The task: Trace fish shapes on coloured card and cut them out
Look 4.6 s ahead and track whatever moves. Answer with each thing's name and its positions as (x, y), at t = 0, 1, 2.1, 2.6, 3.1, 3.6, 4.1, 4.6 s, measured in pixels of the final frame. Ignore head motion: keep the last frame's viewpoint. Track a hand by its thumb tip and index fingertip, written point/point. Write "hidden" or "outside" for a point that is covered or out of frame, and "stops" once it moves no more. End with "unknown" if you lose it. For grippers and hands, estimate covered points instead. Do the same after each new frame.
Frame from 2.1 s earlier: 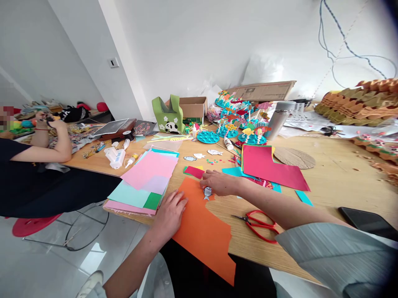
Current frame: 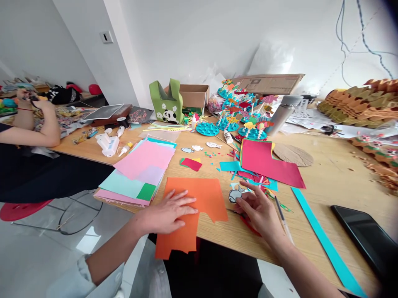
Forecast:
orange card sheet: (188, 212) (187, 203) stops
paper fish template with black outline: (236, 196) (214, 210) (213, 208) stops
left hand: (180, 221)/(199, 214) (194, 216)/(210, 209) (198, 216)/(207, 199) (199, 217)/(208, 204) (198, 216)/(206, 200) (198, 216)/(207, 202) (196, 216)/(207, 208) (197, 216)/(204, 209)
right hand: (237, 197)/(238, 185) (219, 209)/(222, 201) (217, 212)/(216, 207) (221, 212)/(222, 206) (214, 211)/(216, 207) (221, 208)/(219, 204) (236, 219)/(223, 209) (226, 223)/(216, 210)

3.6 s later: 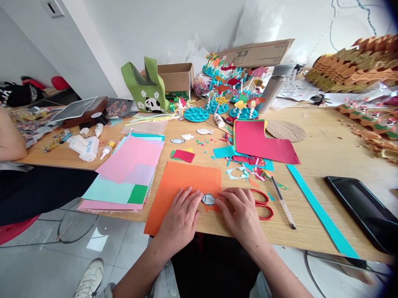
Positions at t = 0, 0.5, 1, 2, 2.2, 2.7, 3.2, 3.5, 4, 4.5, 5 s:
right hand: (219, 199)/(217, 195) (235, 208)/(221, 201) (226, 213)/(214, 202) (230, 209)/(220, 201) (228, 211)/(218, 204) (229, 211)/(217, 205) (230, 211)/(219, 203) (230, 211)/(218, 204) (229, 211)/(217, 204) (228, 212)/(217, 202) (218, 213)/(212, 201)

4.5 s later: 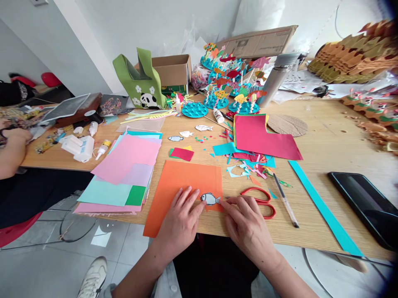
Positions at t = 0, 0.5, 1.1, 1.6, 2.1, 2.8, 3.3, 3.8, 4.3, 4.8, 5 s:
red pen with translucent barrel: hidden hidden hidden hidden hidden hidden hidden (228, 131) (255, 117) (261, 204) (261, 203)
left hand: (194, 213)/(206, 202) (195, 213)/(206, 202) (197, 213)/(209, 201) (210, 219)/(214, 203) (216, 222)/(212, 221) (212, 222)/(212, 221) (213, 218)/(214, 216) (212, 218)/(213, 217) (214, 219)/(213, 221) stops
right hand: (229, 212)/(217, 202) (218, 213)/(212, 201) (218, 211)/(212, 200) (225, 210)/(215, 199) (288, 200)/(285, 184) (284, 199)/(284, 187) (256, 143)/(254, 147) (222, 134)/(226, 131) (254, 108)/(269, 86) (257, 209)/(251, 199) (258, 208)/(253, 198)

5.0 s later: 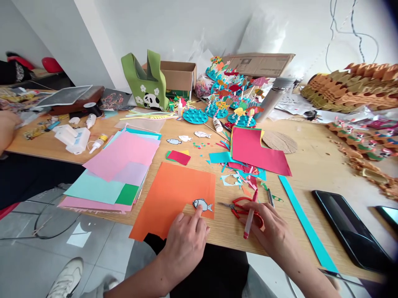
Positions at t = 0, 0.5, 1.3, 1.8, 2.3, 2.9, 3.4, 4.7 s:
red pen with translucent barrel: (251, 214) (235, 179) (208, 188) stops
left hand: (204, 227)/(204, 227) (205, 228)/(204, 223) (206, 227)/(204, 224) (206, 226)/(205, 225) (206, 227)/(205, 225) (208, 227)/(205, 226) (208, 226)/(205, 224) (210, 223)/(208, 207)
right hand: (247, 218)/(244, 208) (224, 180)/(218, 185) (200, 188)/(203, 197) (199, 188)/(201, 196) (198, 188)/(201, 197) (199, 189)/(202, 196) (201, 188)/(204, 196) (203, 187)/(206, 195)

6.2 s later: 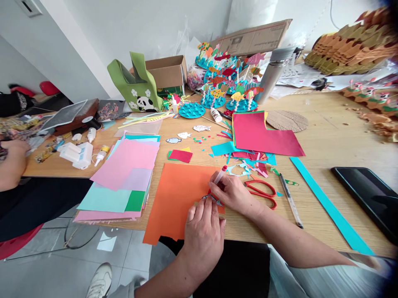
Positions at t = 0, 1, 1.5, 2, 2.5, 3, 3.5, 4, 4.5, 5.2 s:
red pen with translucent barrel: (216, 180) (220, 182) (227, 187) (229, 186) (230, 187) (230, 188) stops
right hand: (212, 185)/(214, 189) (214, 185)/(216, 192) (218, 187)/(219, 197) (220, 187)/(220, 196) (221, 188)/(222, 197) (221, 189)/(223, 198) (221, 189)/(223, 199) (221, 189)/(223, 198) (222, 189)/(224, 199) (225, 191)/(227, 200)

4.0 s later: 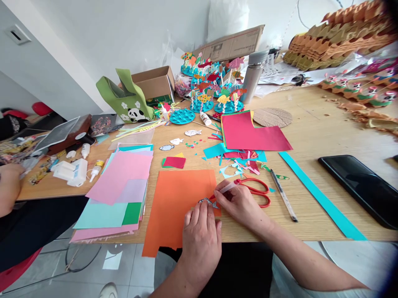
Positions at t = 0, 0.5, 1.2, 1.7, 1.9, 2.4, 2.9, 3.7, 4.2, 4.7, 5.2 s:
red pen with translucent barrel: (224, 190) (225, 190) (225, 191) (226, 190) (226, 191) (228, 188) (229, 188) (231, 187) (238, 194) stops
right hand: (215, 191)/(218, 201) (216, 192)/(219, 201) (219, 193)/(222, 202) (220, 193)/(222, 201) (219, 193)/(221, 202) (221, 191)/(222, 199) (222, 190)/(226, 198) (223, 188)/(226, 197) (226, 193)/(227, 198) stops

